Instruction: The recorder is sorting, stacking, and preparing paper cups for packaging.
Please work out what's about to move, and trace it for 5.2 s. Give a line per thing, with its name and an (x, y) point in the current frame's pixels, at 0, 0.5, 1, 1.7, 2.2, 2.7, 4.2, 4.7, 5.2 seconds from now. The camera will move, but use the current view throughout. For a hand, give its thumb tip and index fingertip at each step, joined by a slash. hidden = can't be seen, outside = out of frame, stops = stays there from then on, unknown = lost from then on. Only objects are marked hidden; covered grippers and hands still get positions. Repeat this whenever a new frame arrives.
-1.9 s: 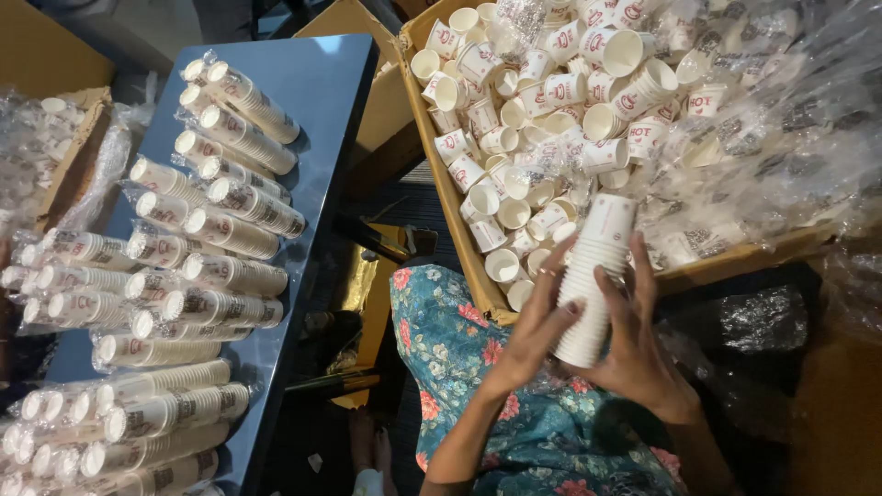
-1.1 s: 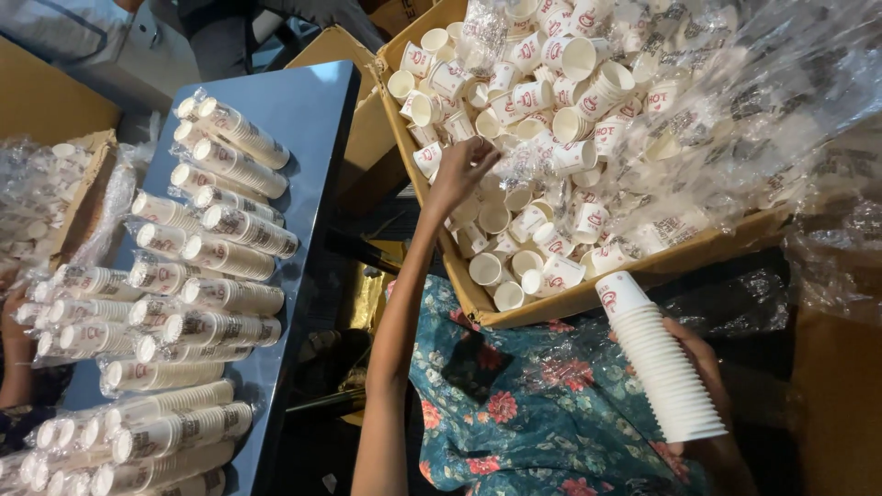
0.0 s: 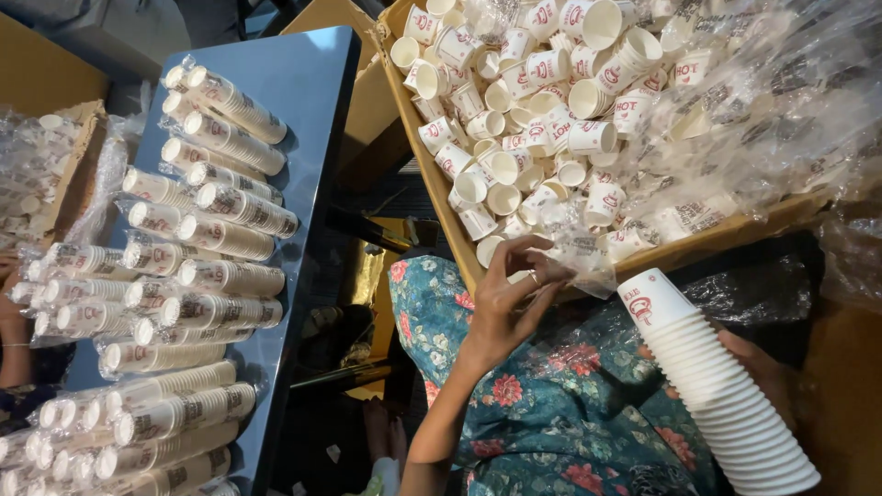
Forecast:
tall stack of white paper cups: (717, 384) (658, 387) (637, 350) (660, 326) (651, 309) (646, 332) (637, 282) (609, 265) (614, 274)
clear plastic sleeve: (582, 256) (581, 255) (596, 235) (603, 223) (583, 210) (606, 234) (633, 278) (613, 273) (616, 278)
left hand: (558, 284)/(569, 269) (555, 291)/(548, 272) (558, 299)/(532, 250) (552, 283)/(549, 273) (592, 305)/(586, 292) (601, 321)/(596, 306) (619, 348)/(613, 329) (658, 404)/(654, 387) (631, 356)/(644, 306)
right hand: (731, 332)/(681, 318) (664, 348)/(654, 318) (642, 346)/(638, 305) (665, 284)/(637, 265) (671, 378)/(667, 301) (626, 422)/(667, 288) (665, 352)/(688, 320) (630, 321)/(701, 288) (678, 324)/(694, 303)

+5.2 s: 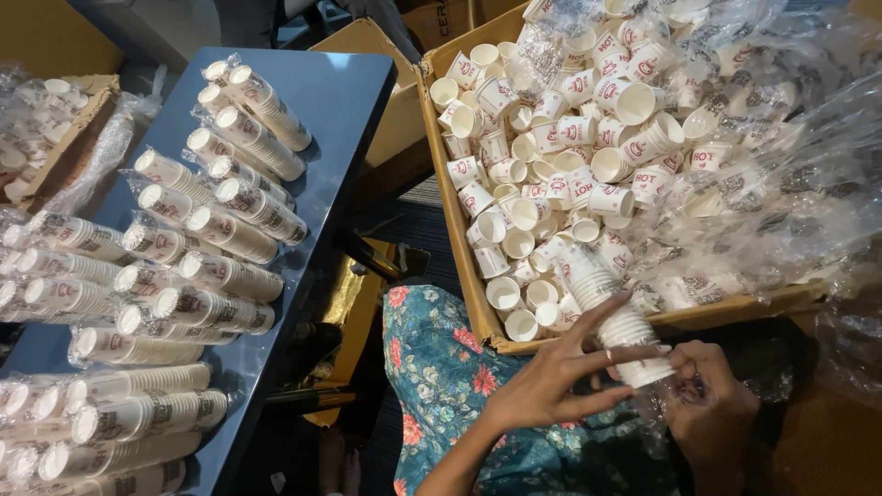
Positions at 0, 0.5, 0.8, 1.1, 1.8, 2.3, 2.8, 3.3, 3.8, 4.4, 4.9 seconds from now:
tall stack of white paper cups: (612, 316) (615, 308) (611, 314) (601, 316) (314, 305) (207, 353) (201, 347) stops
clear plastic sleeve: (615, 320) (615, 312) (611, 317) (602, 317) (317, 303) (207, 353) (201, 347) stops
left hand: (627, 393)/(645, 347) (614, 370)/(639, 342) (598, 384)/(622, 360) (586, 392)/(588, 362) (335, 320)/(283, 314) (233, 350)/(187, 376) (289, 330)/(284, 334) (573, 440)/(547, 426) (500, 94)/(498, 62) (514, 79)/(499, 71) (552, 131)/(539, 108)
right hand: (662, 372)/(679, 355) (648, 414)/(651, 386) (646, 380)/(680, 369) (652, 358)/(663, 351) unknown

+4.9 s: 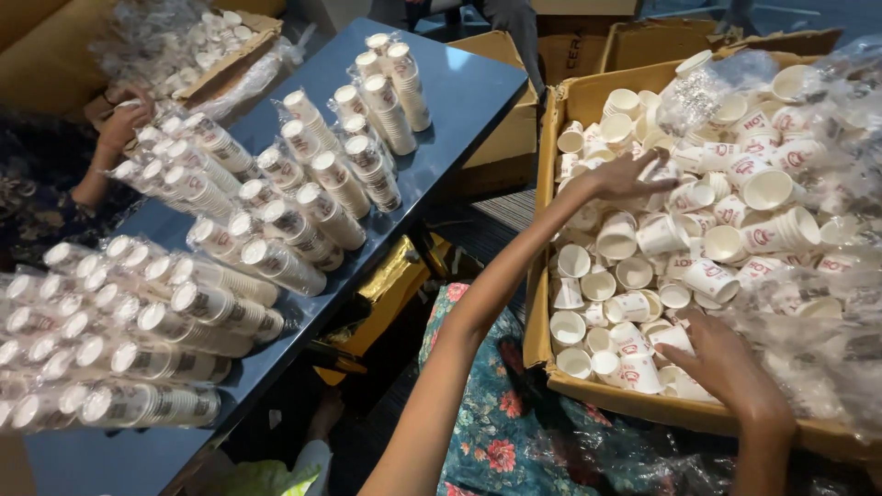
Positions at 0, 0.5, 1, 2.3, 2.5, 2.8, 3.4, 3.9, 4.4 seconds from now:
short stack of white paper cups: hidden hidden hidden (660, 318) (661, 302) (648, 298) (645, 320) stops
white paper cup with red print: hidden hidden hidden hidden hidden hidden hidden (695, 334) (715, 323)
left hand: (677, 183)/(665, 156) (697, 321)/(699, 286) (668, 352)/(678, 307) (663, 336)/(667, 285) (661, 328)/(658, 282) (649, 315)/(643, 277) (658, 324)/(664, 296) (661, 325)/(660, 300) (663, 335)/(652, 304)
right hand: (658, 350)/(676, 316) (651, 350)/(671, 305) (662, 362)/(678, 308) (666, 346)/(684, 293) (661, 348)/(682, 279) (652, 367)/(667, 322) (668, 356)/(676, 322) (702, 343)/(691, 315) (693, 331)/(732, 317)

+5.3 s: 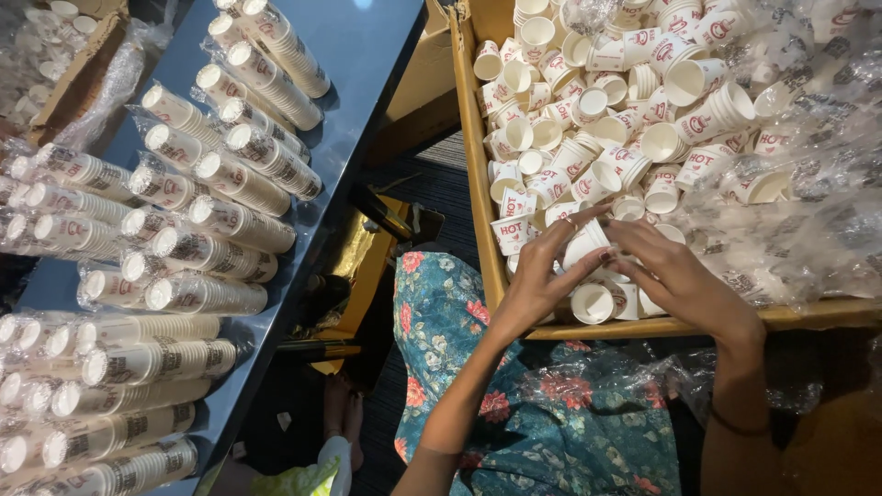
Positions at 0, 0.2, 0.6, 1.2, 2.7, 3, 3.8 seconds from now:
short stack of white paper cups: (586, 247) (569, 239) (575, 249) (574, 257) (606, 289) (597, 281) (592, 270)
left hand: (603, 253)/(600, 206) (591, 245)/(581, 207) (594, 248)/(584, 217) (588, 252)/(592, 228) (630, 305)/(626, 251) (617, 293)/(606, 257) (619, 284)/(606, 242)
right hand: (615, 267)/(603, 236) (610, 267)/(628, 225) (644, 243)/(643, 233) (618, 263)/(620, 246) (631, 276)/(628, 235) (625, 291)/(630, 244) (645, 249)/(655, 241)

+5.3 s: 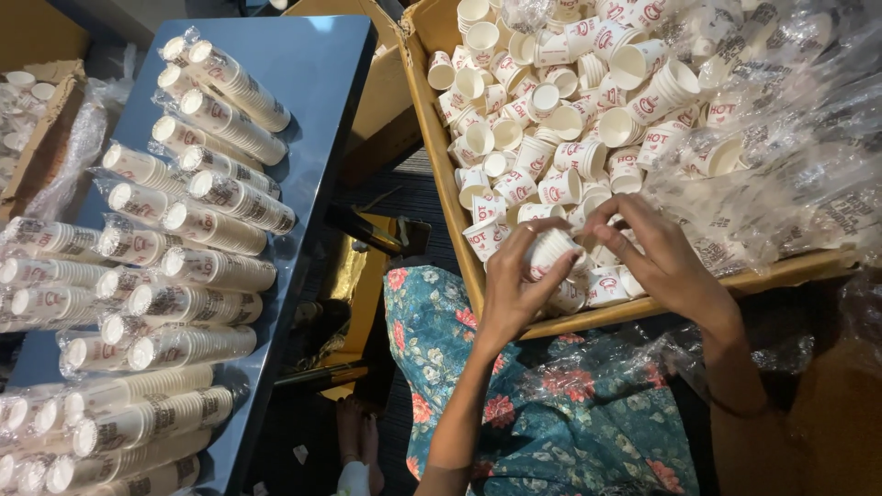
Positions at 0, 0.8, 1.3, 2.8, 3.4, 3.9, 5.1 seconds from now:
short stack of white paper cups: (551, 255) (563, 249) (499, 243) (562, 257) (543, 253) (551, 251) (540, 243)
left hand: (573, 255)/(557, 217) (578, 261)/(563, 203) (515, 228)/(497, 208) (578, 267)/(565, 208) (558, 251)/(551, 215) (571, 250)/(562, 209) (553, 240)/(540, 202)
right hand: (592, 240)/(584, 230) (598, 250)/(593, 222) (545, 274)/(545, 234) (597, 249)/(595, 236) (588, 254)/(599, 216) (589, 241)/(603, 199) (585, 278)/(603, 250)

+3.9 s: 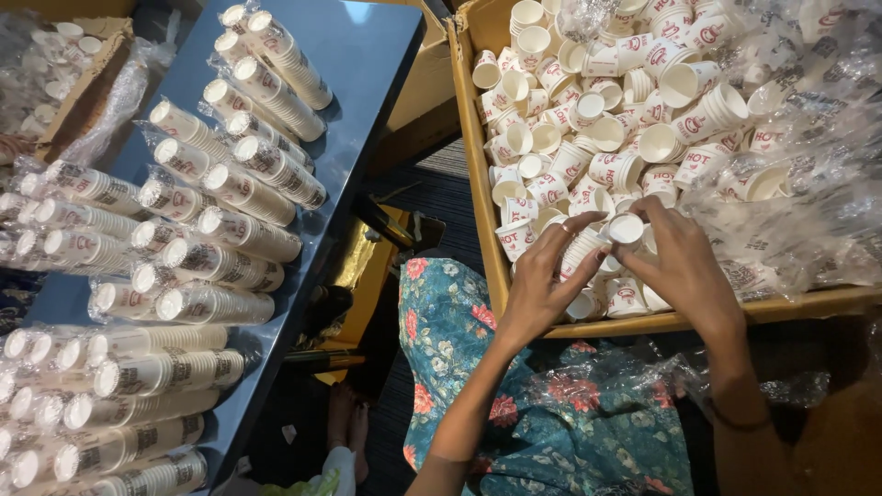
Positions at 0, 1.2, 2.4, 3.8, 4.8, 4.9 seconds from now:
short stack of white paper cups: (582, 254) (571, 245) (579, 250) (586, 255) (556, 246) (555, 244)
left hand: (604, 254)/(597, 214) (585, 243)/(575, 205) (594, 253)/(590, 210) (605, 256)/(591, 206) (567, 237)/(556, 204) (568, 238)/(559, 205)
right hand: (615, 250)/(633, 210) (604, 287)/(624, 262) (621, 239)/(619, 229) (633, 247)/(633, 240) (600, 278)/(587, 235) (596, 276)/(591, 239)

